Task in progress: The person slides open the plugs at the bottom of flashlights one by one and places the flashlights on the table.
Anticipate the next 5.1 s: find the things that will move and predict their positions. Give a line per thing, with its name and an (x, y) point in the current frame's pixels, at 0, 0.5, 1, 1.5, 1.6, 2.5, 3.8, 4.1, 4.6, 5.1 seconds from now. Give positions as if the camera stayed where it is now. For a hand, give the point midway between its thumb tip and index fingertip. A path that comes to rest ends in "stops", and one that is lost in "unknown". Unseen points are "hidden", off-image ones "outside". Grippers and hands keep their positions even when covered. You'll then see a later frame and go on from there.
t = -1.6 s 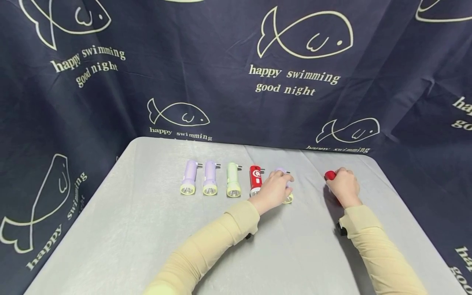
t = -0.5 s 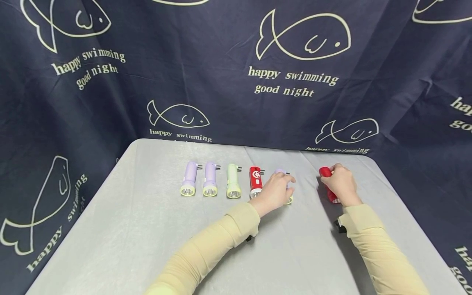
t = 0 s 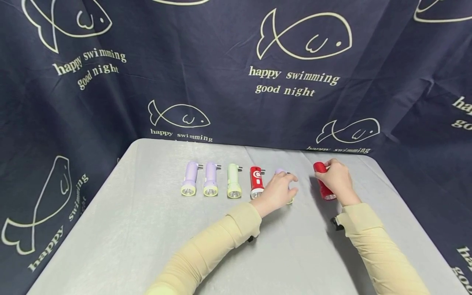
red flashlight: (324, 180) (317, 178) (312, 176) (309, 176) (309, 176) (302, 172) (297, 173) (294, 175) (289, 178) (288, 177)
left hand: (302, 185) (307, 186) (314, 186) (312, 184) (312, 184) (304, 180) (295, 166) (293, 160) stops
right hand: (327, 170) (321, 166) (316, 164) (313, 164) (312, 164) (310, 161) (304, 164) (300, 166) (296, 168) (296, 168)

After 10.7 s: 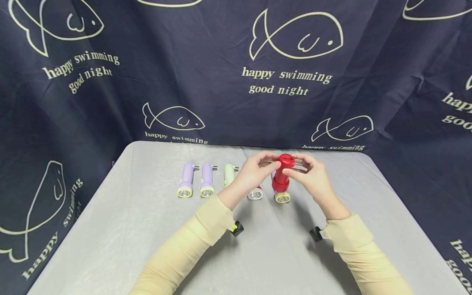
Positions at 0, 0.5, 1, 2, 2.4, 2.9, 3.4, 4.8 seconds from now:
red flashlight: (283, 173) (285, 173) (285, 173) (288, 163) (292, 162) (303, 161) (312, 164) (305, 181)
left hand: (285, 161) (287, 166) (288, 166) (290, 154) (293, 154) (304, 158) (313, 170) (311, 189)
right hand: (291, 163) (293, 160) (295, 160) (297, 160) (300, 160) (313, 158) (320, 161) (312, 180)

